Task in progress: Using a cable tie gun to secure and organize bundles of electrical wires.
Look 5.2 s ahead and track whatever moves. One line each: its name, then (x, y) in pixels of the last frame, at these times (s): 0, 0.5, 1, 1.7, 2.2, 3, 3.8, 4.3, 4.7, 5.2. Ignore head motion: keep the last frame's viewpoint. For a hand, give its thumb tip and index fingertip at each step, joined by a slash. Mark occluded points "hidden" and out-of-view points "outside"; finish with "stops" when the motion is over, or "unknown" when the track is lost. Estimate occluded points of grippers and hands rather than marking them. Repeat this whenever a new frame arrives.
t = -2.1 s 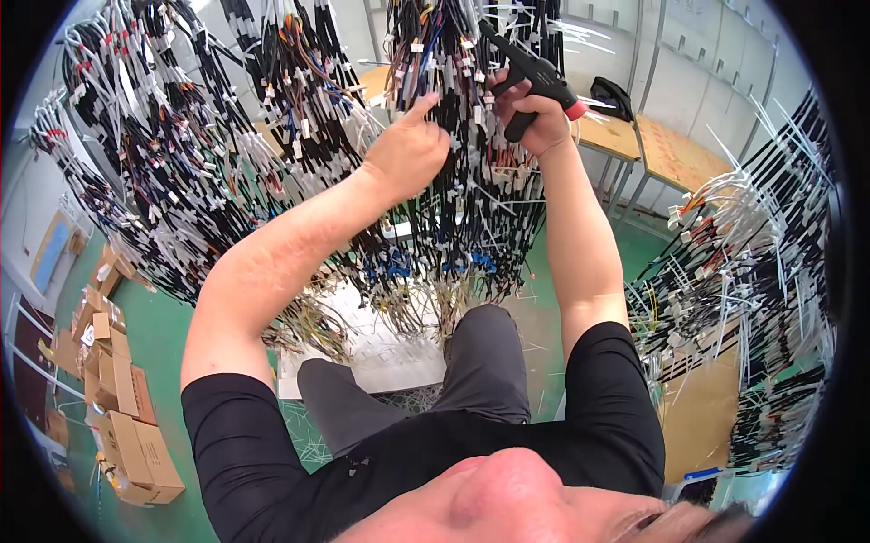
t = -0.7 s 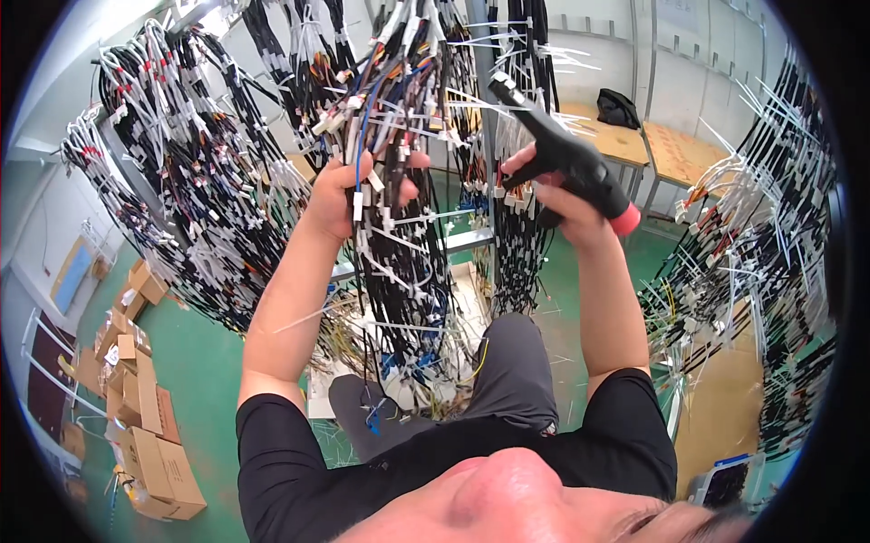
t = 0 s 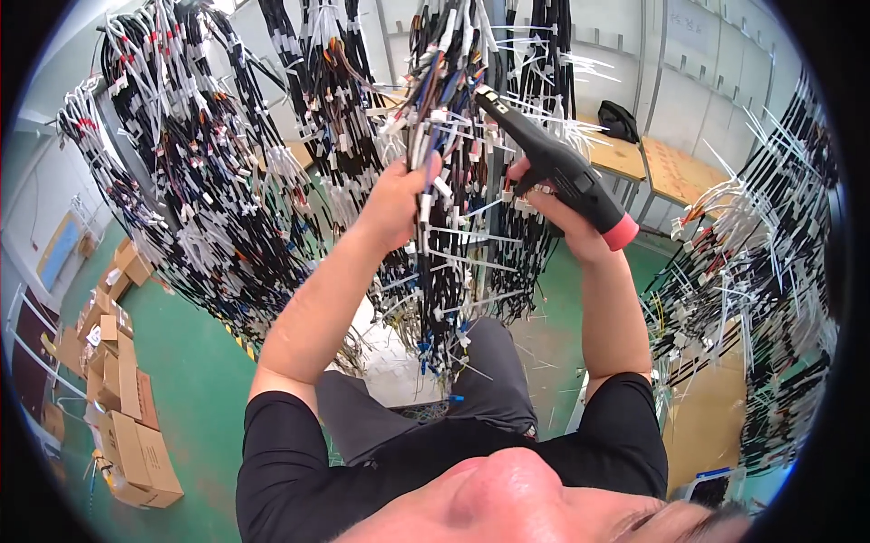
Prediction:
black cable tie gun with red cap: (563, 168) (582, 181) (565, 174) (544, 165) (541, 167) (529, 150) (512, 194) (538, 196) (521, 210) (527, 217)
black wire harness bundle with white ties: (438, 176) (441, 176) (448, 184) (463, 180) (475, 182) (459, 175) (460, 170) (471, 176) (474, 175) (472, 182)
left hand: (433, 154)/(453, 153) (443, 158)/(448, 156) (425, 139)/(457, 153) (447, 138)/(434, 117) (435, 133)/(436, 117) (423, 123)/(436, 116) (427, 128)/(433, 119) (470, 155)/(470, 153) (485, 164)/(483, 154) (490, 160)/(475, 152)
right hand: (535, 195)/(529, 151) (549, 211)/(541, 177) (541, 198)/(527, 167) (523, 191)/(514, 163) (520, 192)/(509, 163) (512, 184)/(496, 150) (510, 195)/(508, 175) (508, 217)/(511, 184) (492, 242)/(486, 204) (540, 212)/(531, 185)

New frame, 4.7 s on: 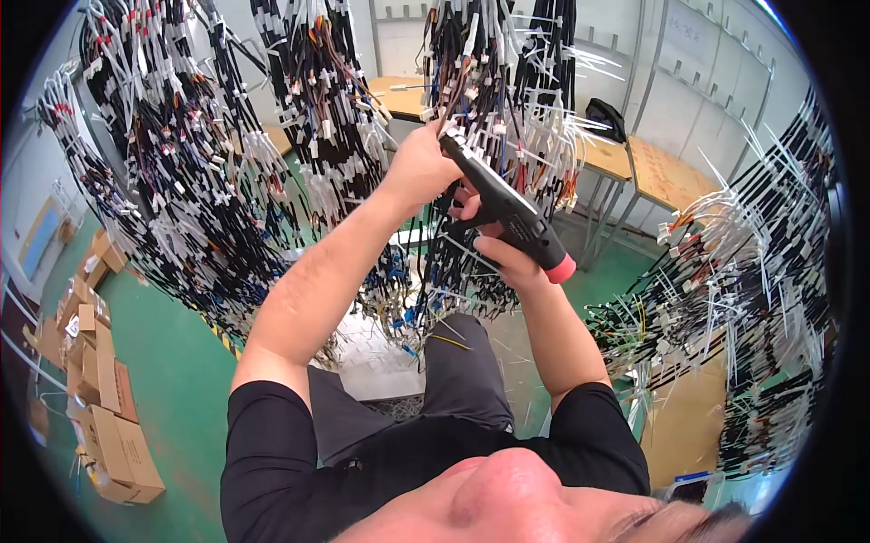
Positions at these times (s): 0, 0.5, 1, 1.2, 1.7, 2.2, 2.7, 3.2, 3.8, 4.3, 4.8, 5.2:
black cable tie gun with red cap: (508, 209) (513, 216) (562, 156) (555, 145) (547, 164) (515, 219) (563, 152) (593, 148) (585, 199) (548, 179) (554, 157) (551, 168)
black wire harness bundle with white ties: (459, 170) (457, 178) (451, 170) (450, 173) (448, 174) (447, 175) (464, 175) (481, 168) (479, 173) (464, 168) (476, 170) (473, 172)
left hand: (472, 159)/(470, 147) (478, 155)/(461, 145) (448, 138)/(452, 144) (455, 137)/(460, 142) (446, 137)/(446, 135) (455, 148)/(448, 145) (442, 142)/(443, 157) (456, 161)/(438, 154) (528, 121)/(500, 98) (467, 87)/(463, 84) (479, 60)/(489, 87) (482, 74)/(480, 95)
right hand: (476, 242)/(471, 202) (528, 212)/(520, 183) (543, 197)/(528, 155) (547, 194)/(528, 158) (539, 198)/(515, 156) (532, 216)/(525, 184) (522, 171)/(524, 141) (553, 172)/(553, 140) (532, 227)/(534, 181) (506, 195)/(511, 153) (517, 183)/(517, 139) (515, 196)/(510, 149)

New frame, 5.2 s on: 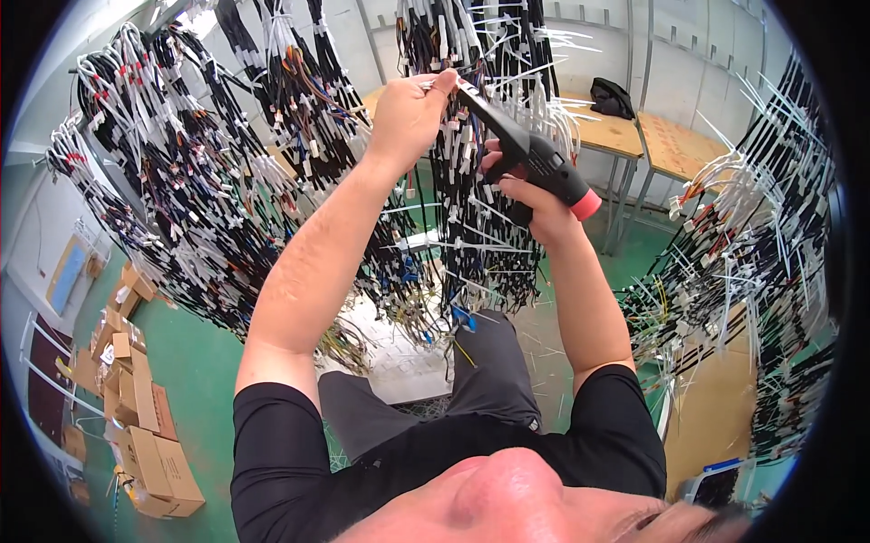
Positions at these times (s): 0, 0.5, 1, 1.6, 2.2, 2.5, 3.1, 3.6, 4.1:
black cable tie gun with red cap: (536, 155) (534, 166) (497, 185) (550, 138) (549, 133) (601, 126) (556, 127) (546, 150) (505, 177)
black wire harness bundle with white ties: (459, 170) (460, 169) (454, 173) (461, 181) (472, 184) (455, 165) (446, 172) (447, 173) (455, 172)
left hand: (451, 73)/(456, 94) (459, 74)/(455, 93) (451, 89)/(462, 101) (471, 100)/(478, 109) (496, 87)/(498, 87) (464, 101)/(470, 90) (464, 99)/(466, 89) (462, 102)/(462, 91) (484, 115)/(462, 86)
right hand: (503, 188)/(493, 142) (503, 188)/(493, 145) (511, 183)/(507, 155) (511, 161)/(513, 130) (507, 154)/(508, 127) (571, 153)/(569, 115) (554, 166)/(534, 137) (529, 166)/(537, 157) (523, 183)/(520, 147)

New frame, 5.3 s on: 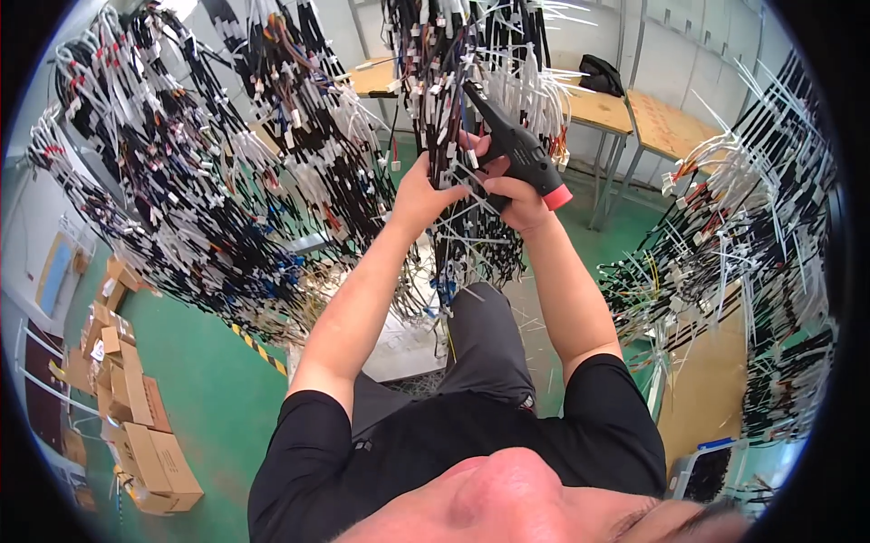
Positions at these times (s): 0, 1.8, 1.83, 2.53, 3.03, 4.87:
black cable tie gun with red cap: (518, 149) (528, 205) (528, 204) (519, 220) (513, 247) (530, 66)
black wire harness bundle with white ties: (440, 143) (403, 177) (400, 176) (389, 180) (393, 175) (309, 160)
left hand: (464, 193)/(452, 159) (408, 211)/(419, 218) (408, 212)/(417, 218) (401, 211)/(412, 217) (399, 216)/(408, 220) (296, 204)/(314, 214)
right hand: (490, 186)/(482, 149) (513, 236)/(496, 203) (512, 236)/(495, 202) (498, 246)/(480, 206) (506, 242)/(500, 223) (510, 92)/(497, 65)

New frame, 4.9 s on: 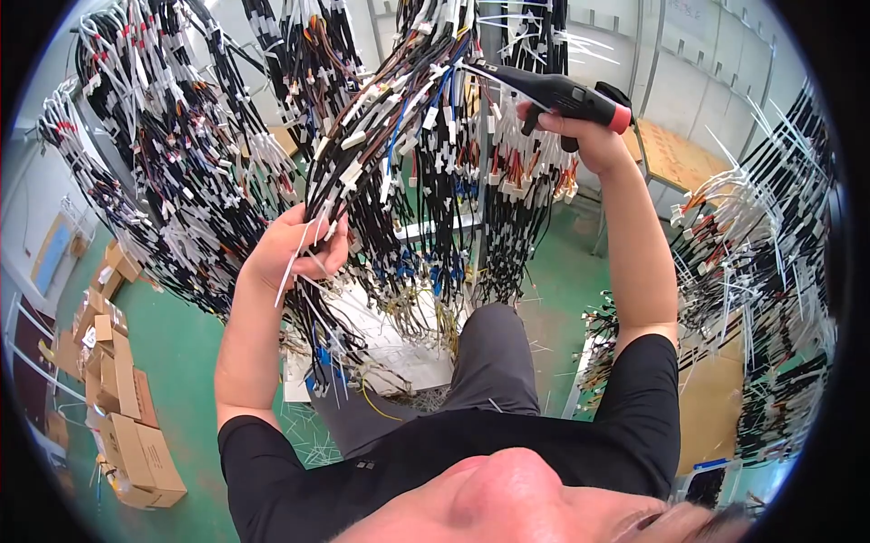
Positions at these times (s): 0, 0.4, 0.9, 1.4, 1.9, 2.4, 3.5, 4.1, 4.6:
black cable tie gun with red cap: (560, 96) (551, 110) (533, 131) (539, 107) (562, 117) (570, 82) (522, 95) (520, 159) (611, 197)
black wire harness bundle with white ties: (340, 170) (340, 171) (313, 165) (323, 171) (312, 159) (298, 156) (326, 164) (395, 174) (413, 179)
left hand: (323, 214)/(341, 226) (328, 222)/(342, 231) (297, 210)/(310, 219) (312, 224)/(323, 229) (295, 210)/(306, 219) (285, 205)/(294, 211) (308, 216)/(320, 223) (396, 244)/(403, 228) (405, 250)/(413, 244)
right hand: (540, 121)/(528, 93) (526, 130)/(519, 109) (515, 134)/(512, 103) (515, 132)/(501, 101) (533, 126)/(532, 96) (532, 104)/(522, 72) (493, 128)/(483, 94) (501, 221)/(476, 175) (562, 215)/(561, 153)

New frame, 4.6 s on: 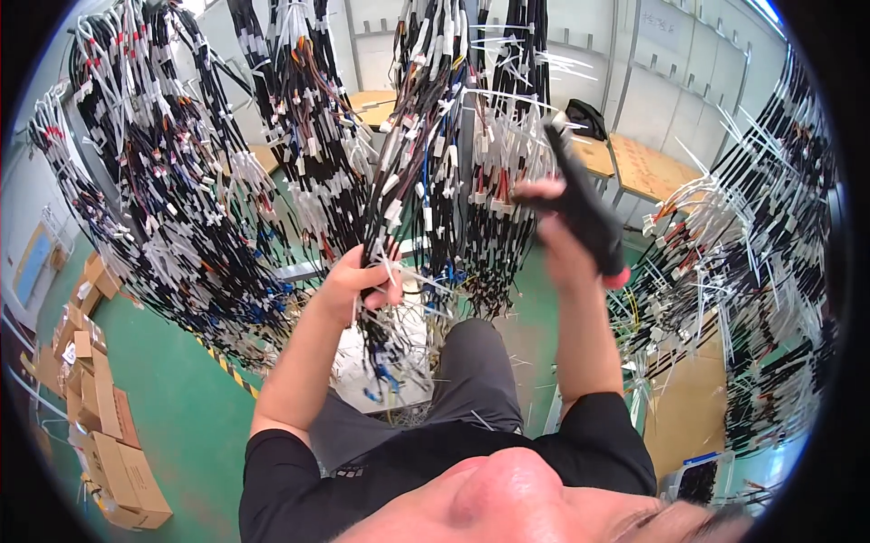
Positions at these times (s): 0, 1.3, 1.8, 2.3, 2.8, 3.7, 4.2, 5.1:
black cable tie gun with red cap: (585, 210) (550, 105) (545, 115) (524, 238) (419, 397) (531, 332) (544, 336) (546, 334)
black wire harness bundle with white ties: (394, 197) (393, 205) (384, 203) (348, 203) (343, 211) (413, 225) (382, 238) (410, 235)
left hand: (387, 266)/(394, 261) (394, 273)/(399, 267) (376, 274)/(389, 272) (337, 275)/(357, 258) (315, 264)/(349, 244) (397, 319)/(402, 310) (368, 307)/(375, 309) (392, 320)/(393, 324)
right hand: (538, 229)/(536, 171) (551, 138)/(521, 101) (524, 144)/(514, 126) (504, 246)/(503, 220) (431, 413)/(423, 404) (505, 361)/(500, 329) (521, 364)/(519, 328) (521, 362)/(517, 324)

